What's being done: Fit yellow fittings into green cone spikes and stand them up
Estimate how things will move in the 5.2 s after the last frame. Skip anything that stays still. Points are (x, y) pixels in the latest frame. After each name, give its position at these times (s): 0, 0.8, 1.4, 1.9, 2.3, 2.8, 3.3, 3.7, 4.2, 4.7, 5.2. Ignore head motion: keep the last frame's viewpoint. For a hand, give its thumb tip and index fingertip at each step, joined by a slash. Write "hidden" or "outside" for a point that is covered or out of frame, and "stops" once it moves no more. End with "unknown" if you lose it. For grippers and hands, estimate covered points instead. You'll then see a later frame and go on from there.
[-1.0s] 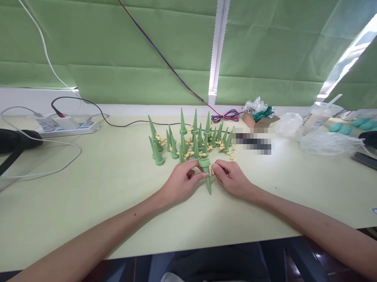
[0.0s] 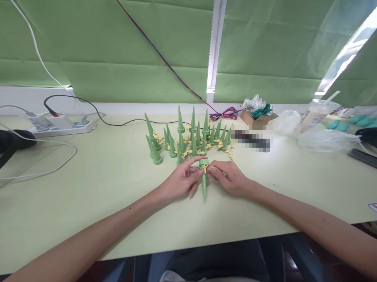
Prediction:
green cone spike: (204, 176) (198, 178) stops
small yellow fitting: hidden hidden hidden hidden (232, 143) (210, 163) (211, 172) (210, 173) (209, 168) (210, 163) (207, 166)
left hand: (209, 169)/(209, 159) (201, 168)/(200, 162) (198, 170)/(201, 165) (197, 169)/(200, 166) (196, 169)/(200, 166) (201, 176)/(203, 174) (205, 178)/(204, 183) (202, 177)/(205, 181) (197, 170)/(202, 173) (197, 171)/(200, 165) (198, 172)/(201, 165)
right hand: (210, 169)/(213, 179) (233, 140)/(233, 143) (232, 146)/(235, 147) (237, 149)/(237, 150) (234, 146)/(234, 145) (213, 166)/(210, 166) (208, 174)/(213, 175) (208, 175)/(211, 176) (211, 171)/(207, 169) (211, 166)/(209, 167) (209, 169)/(206, 168)

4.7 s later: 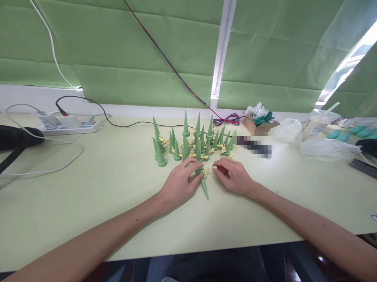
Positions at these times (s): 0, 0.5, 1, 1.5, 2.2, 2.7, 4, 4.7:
left hand: (202, 174)/(205, 168) (203, 175)/(206, 168) (206, 177)/(208, 170) stops
right hand: (216, 170)/(214, 171) (214, 172)/(211, 172) (213, 174)/(209, 174) (212, 175)/(210, 177) (211, 177)/(210, 175) (213, 173)/(215, 181) (212, 175)/(212, 175) (211, 175)/(211, 173)

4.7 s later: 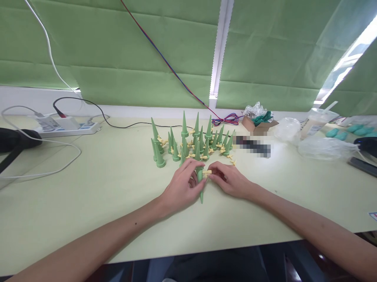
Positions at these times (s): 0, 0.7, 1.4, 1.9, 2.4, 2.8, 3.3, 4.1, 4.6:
green cone spike: (200, 183) (201, 185) (201, 185) (202, 186) (203, 186) (207, 175) (204, 173) (209, 178) (218, 165)
left hand: (206, 179)/(207, 169) (207, 181)/(208, 171) (207, 181)/(208, 171) (207, 183)/(210, 174) (208, 182)/(210, 173) (201, 177)/(209, 172) (203, 175)/(208, 176) (207, 179)/(205, 188) (188, 159)/(191, 159)
right hand: (210, 176)/(209, 174) (212, 174)/(216, 181) (212, 175)/(212, 177) (213, 175)/(215, 181) (212, 172)/(219, 181) (215, 165)/(221, 178) (213, 166)/(221, 180) (210, 178)/(210, 176) (219, 162)/(222, 165)

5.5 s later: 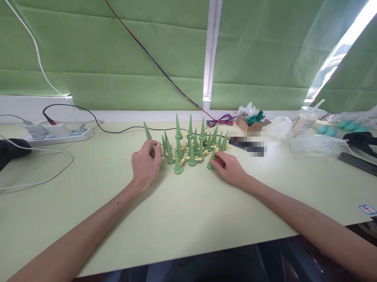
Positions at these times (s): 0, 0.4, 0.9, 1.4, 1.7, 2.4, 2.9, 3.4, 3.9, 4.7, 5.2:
green cone spike: (211, 162) (198, 175) (188, 164) (188, 159) (188, 159) (188, 159) (188, 159) (188, 159) (188, 159) (188, 159) hidden
green cone spike: (156, 157) (159, 160) (169, 170) (184, 188) (185, 189) (186, 189) (190, 181) (193, 181) (194, 181) (197, 181) (191, 174)
yellow valve fitting: hidden (195, 171) (183, 161) hidden hidden hidden hidden hidden hidden hidden hidden
yellow valve fitting: hidden (227, 163) (227, 163) hidden hidden hidden hidden hidden (226, 159) (227, 161) (211, 165)
yellow valve fitting: hidden hidden hidden hidden hidden (205, 152) (209, 157) (212, 163) stops
left hand: (160, 145)/(161, 149) (159, 146)/(163, 153) (165, 154)/(171, 160) (185, 173)/(190, 178) (188, 174)/(191, 180) (189, 175)/(192, 181) (194, 177)/(196, 173) (197, 177)/(194, 184) (195, 177)/(190, 187) (199, 182)/(191, 190) (196, 172)/(187, 181)
right hand: (212, 161)/(216, 164) (200, 176)/(206, 178) (188, 164)/(192, 166) (211, 155)/(207, 147) (208, 155)/(203, 149) (208, 154)/(202, 147) (211, 159)/(207, 146) (216, 159)/(214, 154) (227, 160)/(229, 161) (231, 161)/(232, 166) (212, 162)/(214, 167)

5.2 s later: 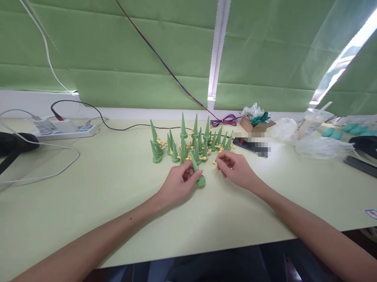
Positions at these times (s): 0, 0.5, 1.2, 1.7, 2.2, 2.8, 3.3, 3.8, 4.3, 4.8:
green cone spike: (198, 172) (197, 173) (197, 172) (199, 174) (201, 175) (205, 165) (204, 178) (205, 173) (206, 172) (201, 171)
yellow valve fitting: (217, 164) (206, 169) (205, 169) (205, 172) (208, 169) (211, 166) (208, 171) (212, 171) (210, 172) (207, 172)
left hand: (202, 171)/(192, 179) (201, 169)/(196, 176) (201, 169)/(194, 176) (202, 171)/(193, 178) (203, 178)/(203, 177) (199, 167)/(197, 180) (203, 173)/(195, 185) (203, 178)/(201, 181) (199, 172)/(200, 172) (201, 169)/(198, 182)
right hand: (218, 161)/(219, 166) (210, 165)/(208, 169) (209, 167)/(208, 172) (207, 169)/(211, 176) (207, 170)/(218, 182) (213, 162)/(217, 175) (210, 168)/(218, 179) (211, 167)/(218, 182) (212, 165)/(219, 180) (208, 170)/(212, 180)

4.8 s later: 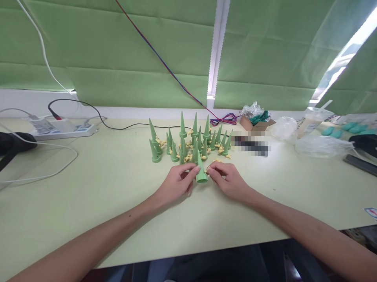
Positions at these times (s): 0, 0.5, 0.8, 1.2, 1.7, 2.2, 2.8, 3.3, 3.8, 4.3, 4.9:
green cone spike: (201, 170) (202, 171) (203, 175) (206, 169) (205, 173) (206, 176) (206, 177) (209, 177) (206, 172) (203, 174) (203, 173)
left hand: (201, 168)/(197, 181) (204, 174)/(197, 179) (203, 178)/(203, 180) (201, 174)/(201, 170) (202, 170)/(198, 188) (204, 174)/(196, 187) (206, 182)/(197, 185) (203, 181)/(209, 176) (198, 168)/(195, 181) (203, 172)/(198, 185) (204, 175)/(198, 182)
right hand: (208, 170)/(211, 179) (208, 169)/(214, 179) (208, 169)/(217, 182) (212, 163)/(217, 176) (210, 165)/(213, 176) (210, 165)/(217, 178) (211, 165)/(219, 181) (212, 166)/(221, 183) (213, 164)/(219, 178) (210, 168)/(211, 178) (209, 169)/(219, 180)

